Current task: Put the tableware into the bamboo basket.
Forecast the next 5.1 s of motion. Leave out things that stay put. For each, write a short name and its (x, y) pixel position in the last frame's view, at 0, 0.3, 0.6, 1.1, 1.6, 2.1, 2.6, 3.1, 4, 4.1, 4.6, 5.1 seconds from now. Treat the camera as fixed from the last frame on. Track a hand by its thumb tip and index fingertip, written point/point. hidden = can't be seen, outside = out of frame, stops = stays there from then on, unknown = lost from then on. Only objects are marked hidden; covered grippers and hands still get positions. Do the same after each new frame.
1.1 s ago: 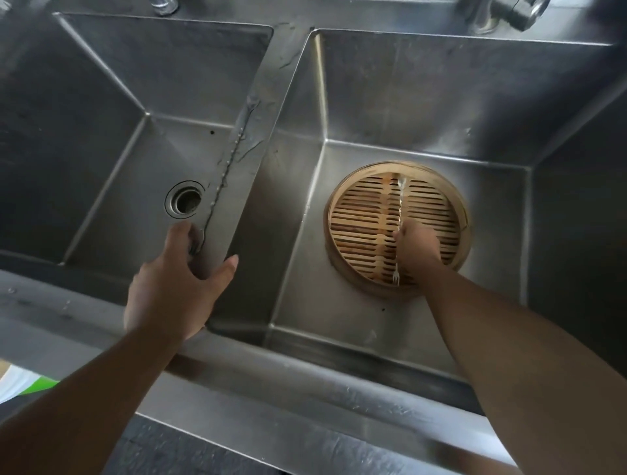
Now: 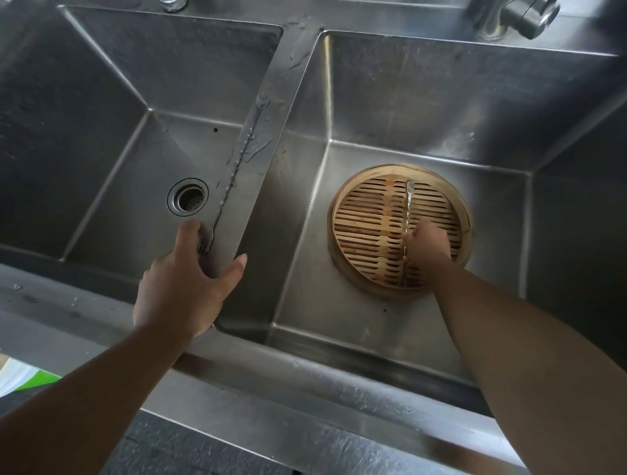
long twisted metal bar spoon: (235, 174) (235, 174) (235, 174) (235, 174) (244, 165) (248, 174) (356, 182) (383, 213) (383, 228) stops
left hand: (244, 258)/(209, 244) (243, 257)/(209, 246) (243, 259)/(208, 246) (243, 253)/(205, 226) (248, 247)/(206, 212) (252, 242)/(207, 200) (275, 179)/(233, 138) (278, 168)/(237, 131) (280, 160)/(243, 136) stops
right hand: (406, 233)/(411, 238) (391, 206)/(389, 213) (269, 181)/(278, 194) (231, 183)/(262, 183) (249, 180)/(262, 189) (256, 182)/(265, 188) (357, 200)/(366, 205) (393, 228)/(389, 229) (387, 241)/(383, 242) (387, 241)/(383, 241) (387, 239)/(384, 239) (381, 241)/(384, 241)

